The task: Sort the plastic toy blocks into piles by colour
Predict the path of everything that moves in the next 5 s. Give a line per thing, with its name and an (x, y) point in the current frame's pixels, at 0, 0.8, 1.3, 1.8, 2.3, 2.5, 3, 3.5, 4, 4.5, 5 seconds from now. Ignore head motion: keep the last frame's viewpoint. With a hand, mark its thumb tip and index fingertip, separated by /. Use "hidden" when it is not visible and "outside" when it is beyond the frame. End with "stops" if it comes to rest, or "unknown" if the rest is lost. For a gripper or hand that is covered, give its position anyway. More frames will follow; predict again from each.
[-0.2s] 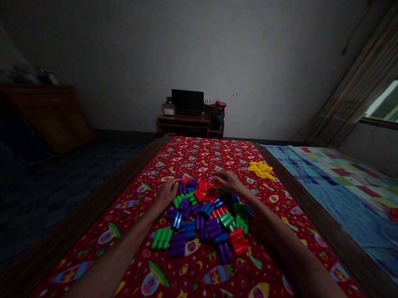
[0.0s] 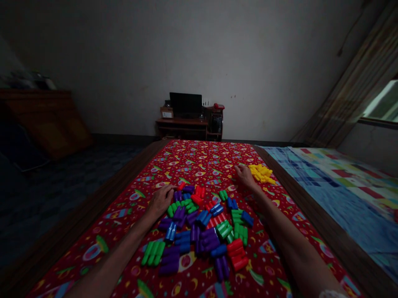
red toy block: (197, 199) (196, 200) (230, 171) hidden hidden hidden (241, 171) stops
red toy block: (200, 191) (200, 191) (200, 191) (211, 181) (221, 178) (224, 177) (233, 174) stops
small red toy block: (182, 185) (182, 185) (182, 185) (182, 185) (182, 185) (182, 185) (181, 186) (197, 188) (238, 172) (240, 176) (240, 176)
red three-tube toy block: (211, 206) (211, 206) (211, 206) (211, 206) (211, 206) (211, 206) hidden hidden hidden (203, 197) (192, 184)
red three-tube toy block: (217, 221) (217, 221) (217, 221) (217, 221) (217, 221) (217, 221) (217, 221) (217, 221) (217, 221) (213, 202) (207, 202)
left hand: (173, 190)/(178, 190) (173, 191)/(177, 191) (173, 192)/(177, 191) (173, 192)/(177, 191) (173, 192)/(177, 192) (173, 192)/(177, 191) (179, 191)/(180, 185) (199, 190)/(194, 180) (210, 212)/(221, 205) (203, 198)/(205, 187) (195, 183)/(190, 177)
right hand: (234, 167)/(233, 170) (201, 197)/(191, 193) (230, 173)/(225, 165) (211, 186)/(205, 179) (221, 180)/(217, 175) (226, 178)/(222, 176) (204, 197)/(204, 199) (201, 189)/(196, 186) (238, 172)/(237, 174) (208, 194)/(209, 197) (203, 193)/(198, 190)

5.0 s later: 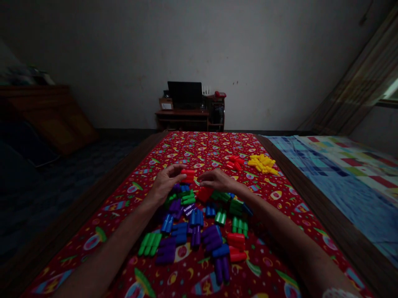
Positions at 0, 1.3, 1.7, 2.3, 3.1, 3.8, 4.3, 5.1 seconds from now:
red three-tube toy block: (188, 176) (224, 158) stops
red three-tube toy block: (204, 194) (201, 172) (202, 174) (201, 178) (232, 161) stops
red three-tube toy block: hidden (194, 179) (188, 174) (197, 185) (195, 186) (225, 172) (240, 165) (237, 162)
red three-tube toy block: (238, 254) (238, 254) (238, 254) (238, 254) (238, 254) (238, 254) (239, 254) (205, 202)
red three-tube toy block: (236, 240) (236, 240) (236, 240) (236, 240) (236, 240) (236, 240) (238, 243) (208, 195)
left hand: (190, 175)/(186, 169) (199, 186)/(195, 173) (192, 180)/(187, 166) (202, 189)/(202, 171) (198, 189)/(201, 175) (207, 190)/(209, 173) (240, 264)/(246, 243) (203, 197)/(209, 190)
right hand: (200, 185)/(195, 182) (203, 183)/(213, 183) (207, 188)/(218, 187) (204, 177)/(209, 182) (210, 177)/(207, 179) (218, 161)/(220, 168) (240, 156)/(240, 156) (216, 182)/(214, 185)

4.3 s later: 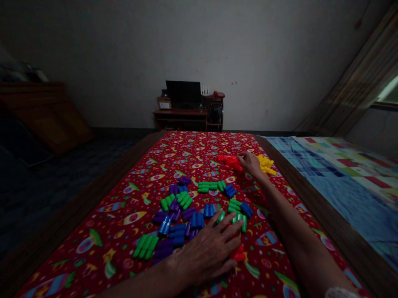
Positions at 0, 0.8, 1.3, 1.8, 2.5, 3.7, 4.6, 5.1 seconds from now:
red three-tube toy block: (238, 256) (203, 203) (202, 200) (203, 194) (205, 167) (234, 163) stops
red three-tube toy block: (236, 244) (206, 196) (219, 164) (238, 167) stops
purple toy block: hidden hidden hidden hidden hidden hidden (216, 183) (269, 190)
purple toy block: (184, 180) (184, 180) (184, 180) (184, 180) hidden (186, 179) (190, 180) (192, 181)
left hand: (239, 266)/(244, 245) (202, 198)/(207, 190) (202, 204)/(204, 192) (207, 200)/(208, 188) (187, 173)/(190, 174) (180, 175)/(188, 172) (187, 190)/(192, 184) (187, 189)/(190, 187)
right hand: (238, 156)/(239, 157) (215, 183)/(212, 185) (220, 163)/(219, 164) (240, 157)/(238, 163) (208, 169)/(210, 172) (201, 194)/(197, 184) (218, 186)/(216, 185) (266, 184)/(273, 196)

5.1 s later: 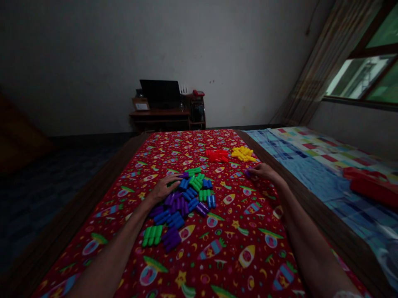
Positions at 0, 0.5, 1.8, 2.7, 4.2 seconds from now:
purple toy block: (249, 173) hidden (266, 186) stops
purple toy block: (185, 175) (185, 175) (181, 167) (255, 171) (253, 173)
purple two-tube toy block: (202, 209) (202, 209) (202, 209) (202, 209) (197, 187)
left hand: (181, 183)/(183, 182) (180, 182)/(184, 179) (179, 177)/(182, 172) (180, 179)/(184, 175) (200, 188)/(196, 186)
right hand: (247, 169)/(254, 178) (247, 163)/(247, 163) (185, 167)/(184, 166) (257, 166)/(255, 160) (204, 192)/(199, 191)

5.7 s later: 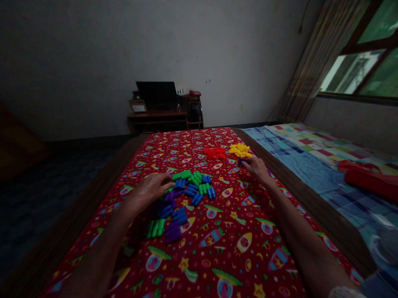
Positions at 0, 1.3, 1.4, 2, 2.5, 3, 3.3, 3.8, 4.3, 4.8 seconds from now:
purple three-tube toy block: (177, 195) (177, 193) (176, 191) (220, 168) (256, 164) stops
purple toy block: hidden hidden hidden hidden hidden hidden (197, 192) (249, 164) stops
purple toy block: hidden hidden hidden hidden hidden hidden hidden (168, 181) (172, 167) (198, 179)
left hand: (175, 184)/(173, 184) (174, 197)/(170, 193) (175, 191)/(172, 192) (185, 193)/(187, 186) (185, 191)/(185, 192) unknown
right hand: (242, 163)/(242, 165) (261, 164)/(263, 157) (258, 159)/(259, 153) (224, 168)/(221, 169) (261, 160)/(259, 162) (236, 160)/(233, 162) (203, 192)/(198, 190) (248, 163)/(248, 165) (217, 174)/(213, 173) (202, 186)/(201, 189)

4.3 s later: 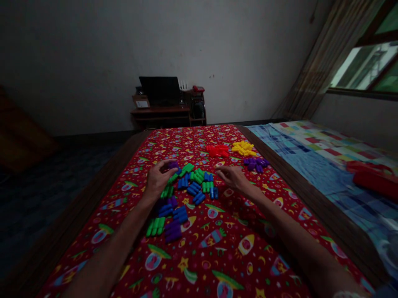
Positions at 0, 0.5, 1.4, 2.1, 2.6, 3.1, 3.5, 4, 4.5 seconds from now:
purple toy block: (173, 165) (199, 178) (254, 163) (257, 163) (257, 163) hidden hidden hidden hidden
purple toy block: (173, 202) (173, 202) (173, 202) (174, 201) (196, 188) (259, 163) (261, 165) (261, 165) hidden
purple toy block: hidden hidden hidden hidden hidden (163, 212) (165, 212) (189, 193) (253, 160)
left hand: (179, 168)/(175, 163) (203, 182)/(202, 183) (167, 203)/(170, 194) (171, 206)/(175, 196) (198, 190)/(196, 186) (163, 205)/(165, 199) (168, 211)/(172, 207) (191, 188)/(190, 186) (176, 222)/(183, 213)
right hand: (219, 172)/(215, 171) (203, 185)/(202, 187) (255, 159)/(257, 161) (260, 147)/(259, 152) (205, 192)/(198, 184) (259, 163)/(260, 168) (267, 160)/(267, 162) (207, 190)/(205, 189) (254, 159)/(250, 158)

